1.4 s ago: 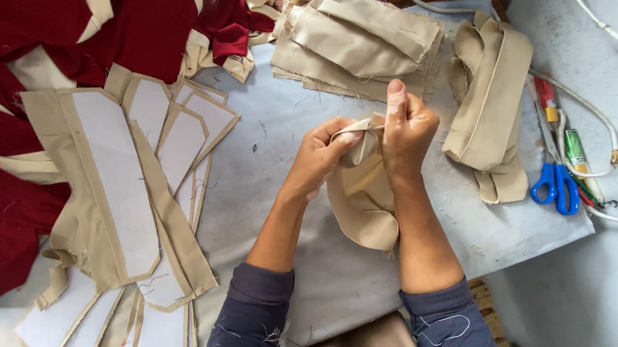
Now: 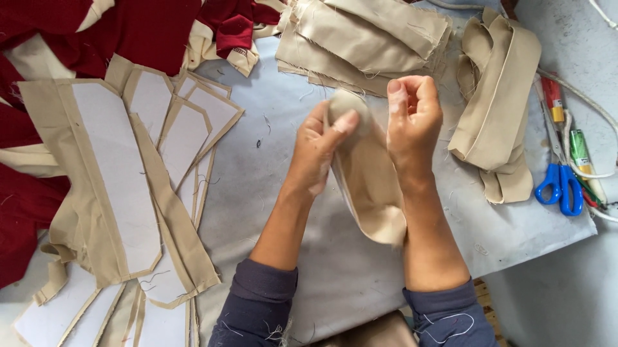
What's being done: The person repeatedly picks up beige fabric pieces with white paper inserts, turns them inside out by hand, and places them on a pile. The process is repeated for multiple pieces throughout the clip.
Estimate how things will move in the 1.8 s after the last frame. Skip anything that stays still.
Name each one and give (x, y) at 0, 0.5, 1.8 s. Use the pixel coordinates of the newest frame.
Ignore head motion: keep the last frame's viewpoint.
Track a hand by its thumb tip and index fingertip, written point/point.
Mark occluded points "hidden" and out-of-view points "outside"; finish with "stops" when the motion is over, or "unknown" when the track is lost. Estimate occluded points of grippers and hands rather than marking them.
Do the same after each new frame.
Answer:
beige fabric cuff piece: (367, 172) (352, 147) (318, 110)
left hand: (354, 117)/(353, 108) (343, 111)/(344, 99) (261, 91)/(285, 92)
right hand: (396, 83)/(394, 92) (359, 120)/(356, 131) (370, 108)/(373, 99)

